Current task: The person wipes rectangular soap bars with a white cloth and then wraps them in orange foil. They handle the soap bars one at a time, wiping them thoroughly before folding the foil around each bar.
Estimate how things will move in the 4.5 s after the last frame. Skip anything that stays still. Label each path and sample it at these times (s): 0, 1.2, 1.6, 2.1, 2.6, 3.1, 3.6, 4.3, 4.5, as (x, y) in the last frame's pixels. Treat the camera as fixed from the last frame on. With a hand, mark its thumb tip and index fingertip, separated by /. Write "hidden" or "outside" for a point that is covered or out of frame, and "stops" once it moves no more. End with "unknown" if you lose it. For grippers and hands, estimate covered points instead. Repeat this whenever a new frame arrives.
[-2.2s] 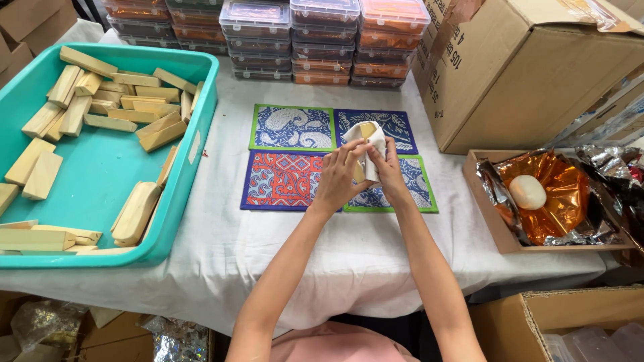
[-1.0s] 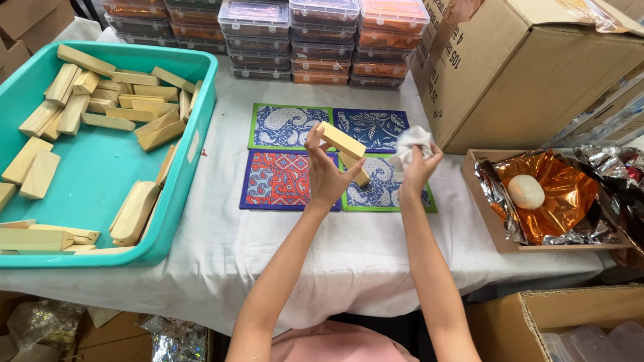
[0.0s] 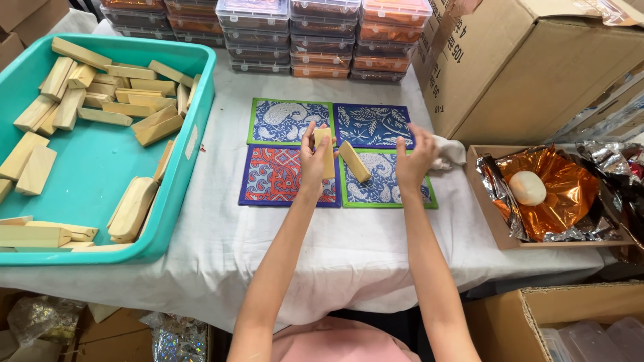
pale yellow rectangular soap bar: (324, 152) (345, 149) (343, 144) (345, 149) (345, 146) (355, 166) stops
pale yellow rectangular soap bar: (354, 162) (357, 151) (358, 145) (356, 150) (355, 147) (355, 159) stops
left hand: (322, 135)/(315, 123) (342, 142)/(334, 124) (345, 146)/(340, 131) (353, 161)/(345, 144) (356, 154)/(343, 142) (351, 175)/(347, 154) (340, 174)/(337, 153) (340, 166)/(331, 139) (336, 171)/(332, 151)
right hand: (398, 139)/(409, 125) (359, 153)/(357, 141) (356, 156)/(354, 142) (356, 160)/(354, 146) (402, 137)/(398, 134) (362, 163)/(364, 140) (364, 171)/(364, 151) (366, 170)/(366, 148) (366, 176)/(363, 150)

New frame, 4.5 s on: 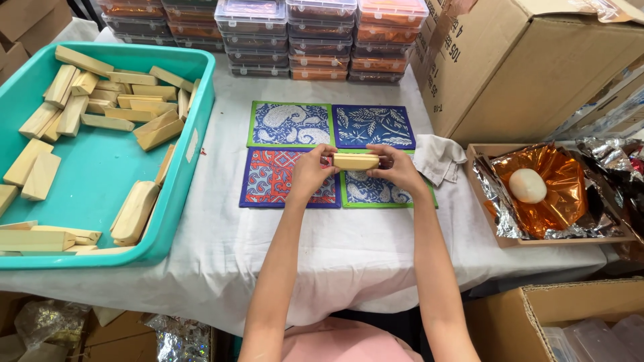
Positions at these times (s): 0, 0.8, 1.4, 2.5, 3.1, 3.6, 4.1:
round white stone: (527, 186) (527, 186) (527, 186) (527, 186) (563, 197) (584, 198) (618, 186)
orange and silver foil sheet: (552, 188) (552, 188) (552, 188) (552, 188) (552, 188) (621, 212) (608, 209)
left hand: (338, 171)/(334, 152) (342, 177)/(337, 147) (342, 178)/(336, 144) (330, 134)/(325, 122) (446, 154)/(440, 140) (531, 214)/(534, 202) (549, 196)/(547, 201)
right hand: (368, 176)/(365, 151) (366, 178)/(366, 149) (366, 179)/(366, 152) (636, 98)/(638, 91) (547, 201)/(561, 178) (561, 209)/(576, 180) (585, 192)/(611, 167)

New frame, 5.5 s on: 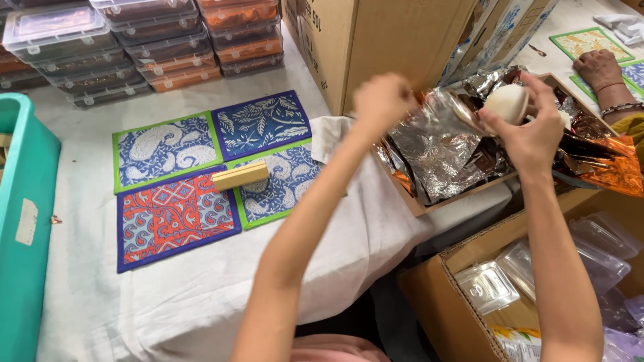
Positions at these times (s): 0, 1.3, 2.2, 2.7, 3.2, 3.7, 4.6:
pale yellow rectangular soap bar: (240, 178) (240, 178) (240, 178) (240, 178) (244, 172) (268, 128) (250, 126)
pale yellow rectangular soap bar: (238, 171) (238, 171) (238, 171) (238, 171) (242, 165) (271, 120) (253, 119)
round white stone: (505, 106) (398, 169) stops
orange and silver foil sheet: (441, 116) (147, 170) (191, 158) (176, 152) (147, 156) (186, 165) (184, 173)
left hand: (409, 101)/(406, 96) (174, 157)/(190, 146) (223, 175)/(193, 138) (217, 171)/(208, 170) (211, 173)/(203, 165) (239, 195)/(228, 190) (262, 193)/(247, 195)
right hand: (481, 113)/(525, 78) (200, 205)/(180, 150) (250, 162)/(235, 159) (268, 159)/(267, 114) (241, 190)/(231, 166) (264, 147)/(271, 122) (248, 144)/(255, 119)

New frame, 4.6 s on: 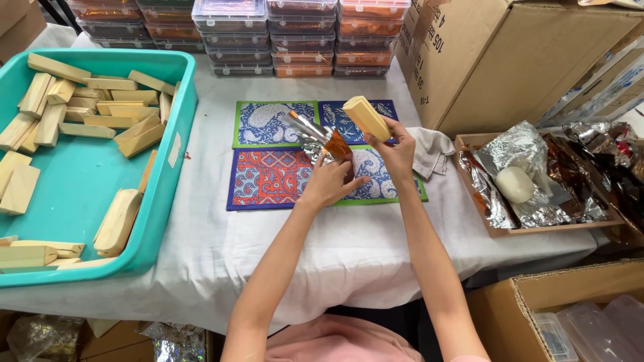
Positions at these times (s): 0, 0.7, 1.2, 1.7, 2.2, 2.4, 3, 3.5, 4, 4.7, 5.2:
pale yellow rectangular soap bar: (365, 121) (336, 143) (346, 132) (336, 147) (346, 158) stops
pale yellow rectangular soap bar: (370, 116) (341, 137) (350, 126) (341, 140) (346, 151) (350, 150) (345, 154) (350, 155) (349, 152) (344, 148) (347, 153)
orange and silver foil sheet: (324, 143) (315, 131) (320, 138) (321, 136) (335, 131) (339, 135) (340, 136) (343, 139) (338, 137) stops
left hand: (368, 180)/(348, 180) (374, 198)/(368, 177) (352, 170)/(354, 171) (349, 181)/(345, 163) (334, 179)/(310, 127) (336, 173)/(332, 146) (333, 163)/(333, 147) (337, 172)/(338, 150) stops
right hand: (367, 135)/(379, 115) (344, 159)/(344, 137) (352, 151)/(356, 131) (346, 163)/(344, 142) (355, 170)/(352, 147) (355, 172)/(353, 151) (351, 162)/(352, 151) (369, 147)/(384, 140) (371, 150)/(379, 136) (371, 145)/(382, 135) (351, 171)/(354, 135)

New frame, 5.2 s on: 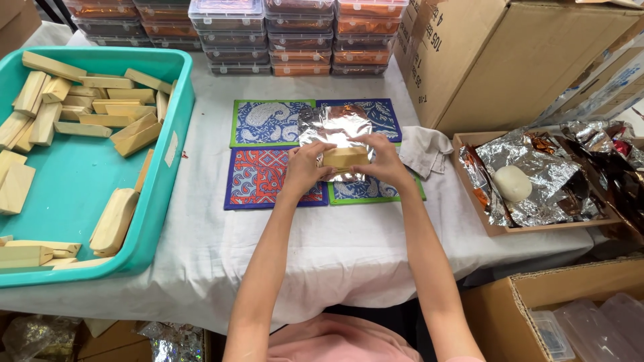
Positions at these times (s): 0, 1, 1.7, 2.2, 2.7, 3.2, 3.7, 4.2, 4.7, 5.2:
left hand: (335, 171)/(334, 147) (331, 172)/(330, 146) (336, 177)/(331, 171) (334, 160)/(328, 157) (338, 169)/(334, 154) (336, 163)/(332, 156) (330, 163)/(322, 144) (313, 165)/(307, 139) (306, 171)/(301, 153) (330, 163)/(317, 141)
right hand: (349, 169)/(353, 134) (353, 174)/(351, 150) (352, 172)/(350, 148) (349, 177)/(348, 148) (354, 169)/(353, 150) (354, 160)/(355, 155) (355, 157)/(361, 160) stops

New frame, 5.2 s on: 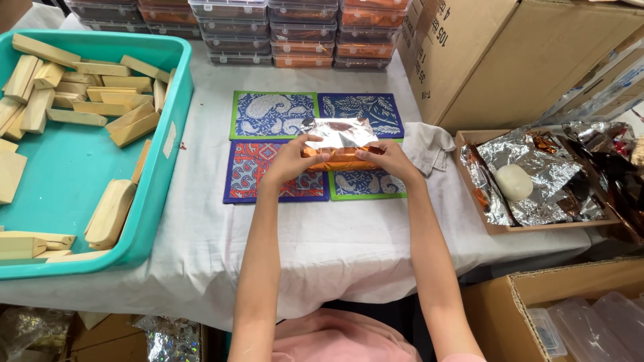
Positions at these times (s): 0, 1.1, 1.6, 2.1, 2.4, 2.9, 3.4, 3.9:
left hand: (331, 159)/(318, 136) (343, 163)/(335, 150) (339, 153)/(326, 153) (342, 159)/(335, 142) (308, 132)/(280, 117) (312, 167)/(288, 116) (308, 133)/(300, 114) (336, 175)/(334, 149)
right hand: (357, 153)/(360, 158) (352, 157)/(353, 148) (350, 174)/(351, 148) stops

